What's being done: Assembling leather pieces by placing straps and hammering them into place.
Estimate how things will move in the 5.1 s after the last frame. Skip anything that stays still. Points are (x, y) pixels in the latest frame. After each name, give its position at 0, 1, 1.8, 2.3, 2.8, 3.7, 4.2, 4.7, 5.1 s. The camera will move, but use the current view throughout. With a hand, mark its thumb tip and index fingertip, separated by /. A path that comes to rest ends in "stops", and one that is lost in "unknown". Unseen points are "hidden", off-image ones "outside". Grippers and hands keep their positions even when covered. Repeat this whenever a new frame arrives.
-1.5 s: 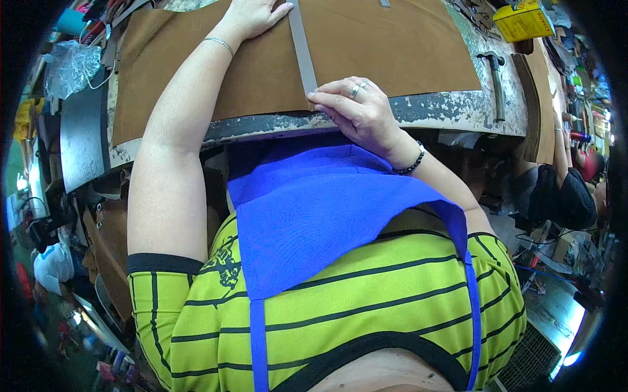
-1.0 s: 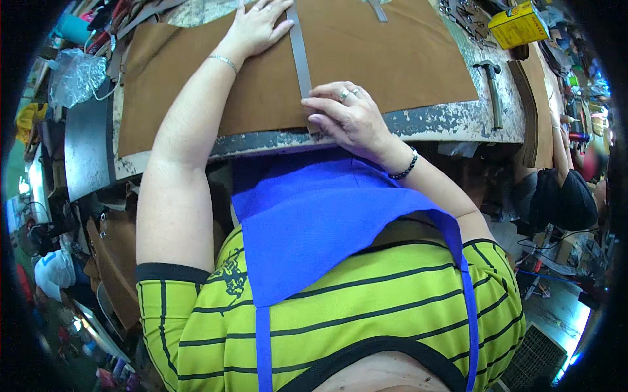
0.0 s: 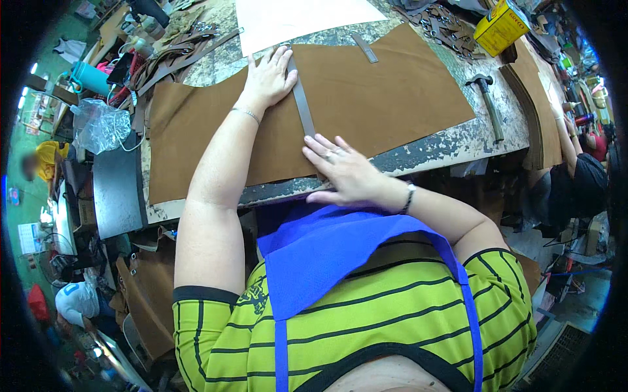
brown leather panel with tab on right half: (316, 106) (316, 106) (316, 106) (316, 106) (301, 121) (188, 228) (142, 319) stops
long leather strap with metal ring: (304, 110) (307, 116) (307, 116) (307, 116) (307, 116) (176, 235) hidden hidden hidden
claw hammer: (488, 104) (315, 55) (337, 148) (368, 149) (502, 111) stops
left hand: (294, 71)/(288, 50) (321, 180)/(318, 167) (321, 186)/(318, 180) (219, 142)/(214, 137) (174, 147)/(147, 150) (60, 247)/(55, 239) (91, 239)/(79, 233) (217, 81)/(209, 66) (193, 63)/(188, 63)
right hand: (316, 191)/(315, 142) (325, 65)/(335, 61) (356, 163)/(358, 146) (398, 167)/(397, 151) (449, 93)/(466, 82) (375, 44)/(366, 27) (282, 232)/(251, 207) (400, 145)/(402, 137) (399, 149)/(401, 141)

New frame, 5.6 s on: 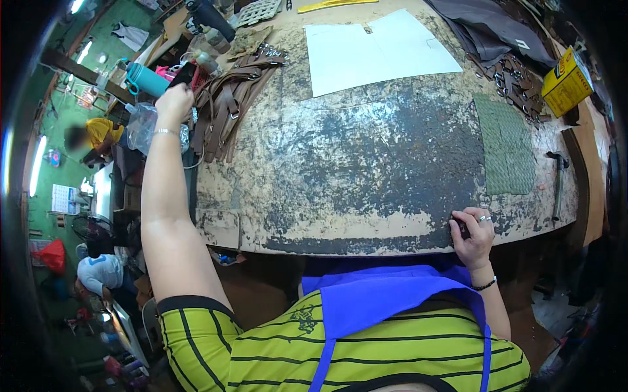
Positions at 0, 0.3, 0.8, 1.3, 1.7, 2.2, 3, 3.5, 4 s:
left hand: (190, 86)/(184, 82) (235, 78)/(232, 60) (221, 79)/(213, 73) (203, 128)/(198, 120) (193, 162)/(188, 156) (195, 63)/(185, 55) unknown
right hand: (456, 222)/(460, 214) (455, 223)/(459, 215) (449, 226)/(453, 219) (446, 224)/(450, 219) (446, 225)/(450, 221) (442, 215)/(447, 213) (493, 299)/(498, 298) (479, 291)/(480, 300) (468, 315)/(483, 310)

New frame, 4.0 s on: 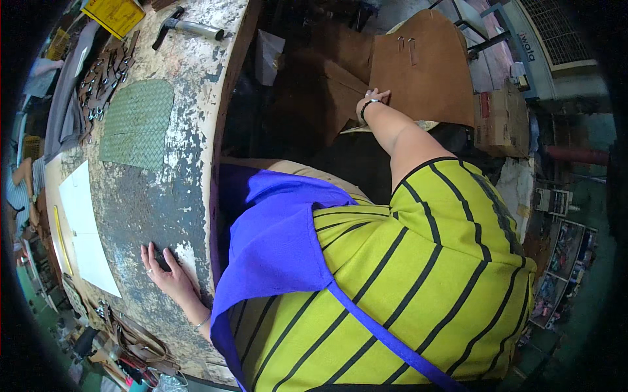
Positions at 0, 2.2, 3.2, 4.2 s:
brown leather panel with tab on left half: (392, 73) (98, 302) (149, 265) (172, 246)

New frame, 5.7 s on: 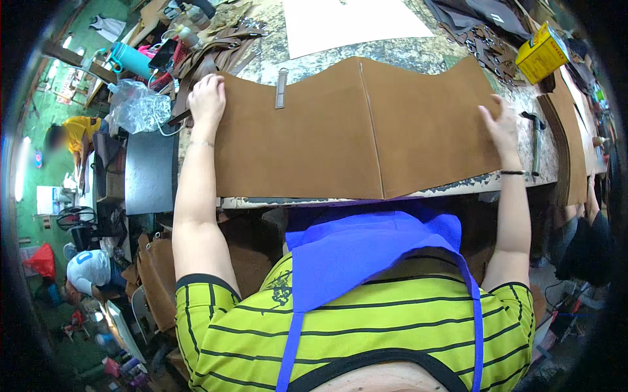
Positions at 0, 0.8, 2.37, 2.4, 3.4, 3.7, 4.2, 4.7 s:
brown leather panel with tab on left half: (353, 132) (364, 141) stops
long leather strap with metal ring: (186, 114) (341, 114) (374, 132) (374, 133) (373, 143) stops
left hand: (223, 83)/(221, 78) (327, 110)/(328, 102) (376, 155)/(373, 137) (376, 156)/(374, 137) (369, 95)/(363, 74) (369, 94)/(364, 74) (368, 94)/(364, 75) (368, 88)/(363, 71)
right hand: (483, 107)/(494, 97) (375, 129)/(368, 112) (357, 58)/(359, 59) (357, 59)/(359, 59) (356, 60)/(359, 59) (358, 57)/(360, 57) (359, 55)/(358, 52) (386, 205)/(385, 185)

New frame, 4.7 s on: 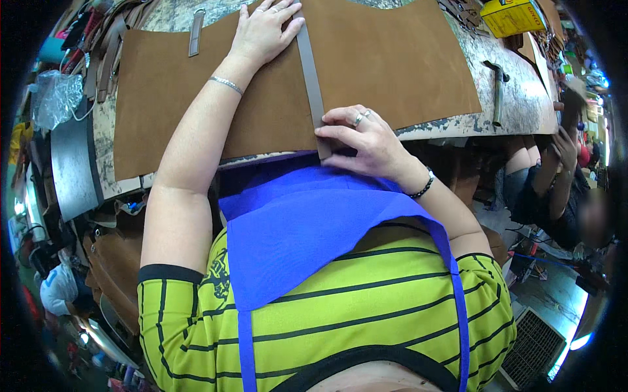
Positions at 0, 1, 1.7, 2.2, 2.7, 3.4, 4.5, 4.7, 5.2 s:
long leather strap with metal ring: (311, 78) (309, 79) (310, 78) (309, 72) (310, 83) (310, 85) (302, 60) (299, 69) (304, 66)
right hand: (328, 155)/(325, 132) (324, 151)/(324, 139) (338, 175)/(349, 163) (307, 111)/(314, 106) (332, 165)/(330, 140) (332, 151)/(323, 145) unknown

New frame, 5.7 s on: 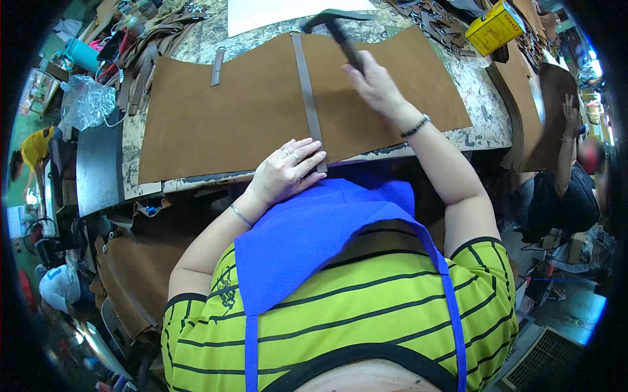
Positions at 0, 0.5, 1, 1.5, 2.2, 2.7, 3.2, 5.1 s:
claw hammer: (343, 41) (338, 111) (371, 155) (479, 111) (479, 111) (479, 111) (479, 111) hidden
brown leather panel with tab on left half: (302, 103) (302, 103) (302, 103) (299, 101) (188, 174) (133, 270) stops
long leather strap with metal ring: (307, 96) (307, 96) (307, 96) (307, 96) (190, 168) (113, 278) hidden hidden
brown leather panel: hidden hidden hidden hidden hidden hidden (484, 270) (538, 135)
right hand: (346, 67)/(354, 64) (358, 137)/(364, 128) (394, 172)/(397, 160) (432, 90)/(453, 82) (380, 30)/(371, 14) (226, 212)/(207, 189) (437, 186)/(435, 184) unknown

